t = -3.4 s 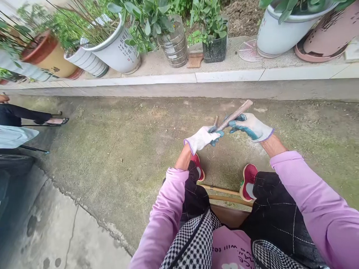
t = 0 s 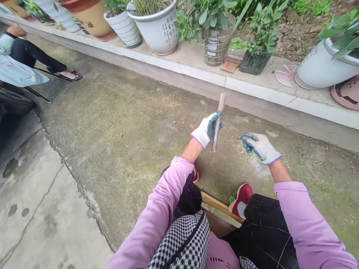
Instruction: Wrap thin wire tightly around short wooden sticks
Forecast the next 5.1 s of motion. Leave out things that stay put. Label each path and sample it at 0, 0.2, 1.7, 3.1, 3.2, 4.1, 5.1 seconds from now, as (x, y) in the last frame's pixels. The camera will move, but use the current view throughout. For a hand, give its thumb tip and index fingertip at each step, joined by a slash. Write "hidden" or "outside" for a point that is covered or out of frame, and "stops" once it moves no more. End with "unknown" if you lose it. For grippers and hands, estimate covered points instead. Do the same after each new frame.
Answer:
long wire-wrapped wooden stick: (218, 122) (218, 125) (218, 114) (242, 139) (244, 132) (241, 120) (211, 141)
thin silver wire: (231, 127) hidden hidden hidden hidden (248, 111) hidden
left hand: (221, 111)/(221, 113) (221, 111)/(221, 113) (221, 113)/(216, 109) (237, 124)/(231, 124) (234, 119)/(228, 121) (222, 113)/(222, 112) (208, 148)/(207, 141)
right hand: (240, 138)/(240, 140) (234, 142)/(233, 144) (226, 144)/(224, 147) (238, 135)/(237, 136) (231, 138)/(230, 140) (244, 116)/(239, 118) (200, 146)/(207, 149)

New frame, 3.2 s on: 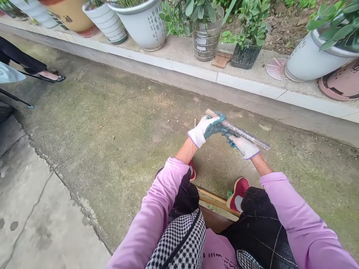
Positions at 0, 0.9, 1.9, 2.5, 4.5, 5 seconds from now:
long wire-wrapped wooden stick: (237, 129) (233, 117) (204, 140) (198, 155) (230, 187) (208, 130)
thin silver wire: hidden (240, 107) hidden hidden hidden (217, 129)
left hand: (226, 117)/(220, 118) (214, 111)/(214, 110) (202, 147)/(201, 140) (194, 153)/(199, 165) (223, 185)/(229, 190) (204, 128)/(208, 129)
right hand: (224, 135)/(223, 137) (236, 113)/(232, 115) (193, 146)/(201, 148) (194, 154)/(195, 151) (197, 150)/(200, 150) (209, 139)/(209, 140)

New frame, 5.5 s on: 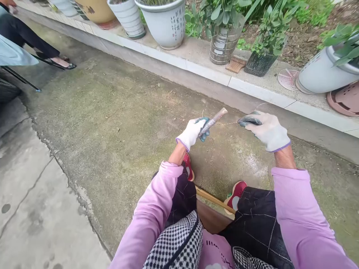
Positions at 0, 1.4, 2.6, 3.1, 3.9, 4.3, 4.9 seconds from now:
long wire-wrapped wooden stick: (210, 124) (227, 137) (225, 149) (226, 153) (220, 148) (224, 154) (218, 156)
thin silver wire: (237, 122) (236, 118) (231, 129) (223, 135) (219, 137) (223, 135) (224, 127)
left hand: (208, 119)/(210, 123) (231, 128)/(225, 136) (227, 139)/(225, 148) (224, 142)/(223, 150) (219, 138)/(214, 145) (226, 143)/(225, 147) (224, 143)/(223, 148)
right hand: (242, 124)/(237, 125) (239, 121)/(238, 118) (233, 115)/(234, 118) (219, 132)/(225, 133) unknown

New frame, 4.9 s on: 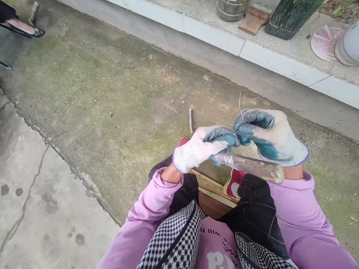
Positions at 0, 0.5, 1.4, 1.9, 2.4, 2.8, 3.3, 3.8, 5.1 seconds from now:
long wire-wrapped wooden stick: (229, 159) (234, 166) (235, 153) (231, 145) (227, 145) (227, 149) (221, 150) (218, 151) (202, 156)
thin silver wire: (241, 120) (246, 119) (228, 125) (222, 126) (221, 122) (225, 120) (222, 120) (222, 122) (220, 126)
left hand: (240, 144)/(236, 147) (234, 148)/(235, 146) (237, 137)/(233, 145) (237, 131)/(226, 142) (228, 126)/(223, 129) (227, 128)/(225, 125) (225, 123)/(220, 124) (223, 122)/(219, 125) (224, 117)/(216, 132)
right hand: (231, 130)/(238, 130) (240, 118)/(246, 121) (227, 129)/(229, 124) (225, 135)/(226, 129) (224, 127)/(225, 124) (228, 124)/(226, 121) (224, 125)/(222, 121) (224, 127)/(222, 124) (224, 130)/(217, 124)

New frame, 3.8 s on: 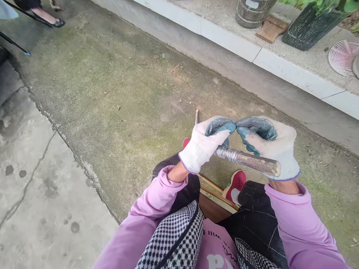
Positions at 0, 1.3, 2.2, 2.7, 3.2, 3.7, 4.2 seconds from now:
long wire-wrapped wooden stick: (229, 154) (213, 157) (210, 155) (213, 159) (214, 157) (209, 158) (223, 164)
thin silver wire: (236, 126) (233, 130) (231, 130) (231, 130) (225, 127) (228, 126) (236, 132)
left hand: (238, 126)/(232, 129) (240, 121)/(229, 136) (237, 119)/(234, 135) (237, 122)/(230, 133) (231, 119)/(224, 139) (234, 120)/(229, 134) (239, 117)/(234, 133)
right hand: (237, 131)/(236, 128) (236, 134)/(230, 128) (237, 136)/(235, 139) (235, 134)/(230, 135) (239, 136)/(232, 133) (238, 135)/(230, 131) (239, 134)/(240, 133)

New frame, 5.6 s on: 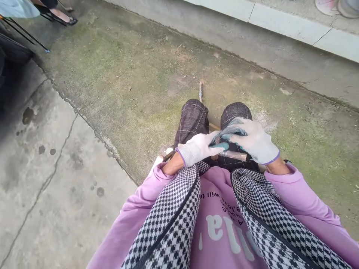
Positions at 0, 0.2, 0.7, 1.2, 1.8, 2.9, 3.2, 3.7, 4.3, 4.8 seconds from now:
long wire-wrapped wooden stick: (220, 152) (212, 153) (201, 147) (201, 147) (201, 147) (201, 147) (196, 146) (199, 145) (202, 144) (202, 144)
thin silver wire: (222, 137) (221, 145) (220, 139) (220, 138) (219, 138) (220, 136) (221, 137) (220, 137) (212, 137) (208, 136)
left hand: (226, 148)/(225, 139) (219, 158)/(220, 150) (220, 142)/(221, 141) (216, 141)/(217, 141) (215, 141)/(216, 141) (218, 141)/(221, 141) (217, 139)/(220, 138) (217, 140)/(220, 137) (209, 136)/(209, 133) (204, 131)/(203, 129)
right hand: (225, 135)/(222, 137) (224, 141)/(221, 143) (220, 138)/(218, 137) (220, 135)/(222, 132) (223, 136)/(221, 135) (225, 137)/(218, 135) (222, 139)/(221, 137) (222, 137)/(222, 135) (209, 139)/(211, 139) (209, 137)/(210, 139)

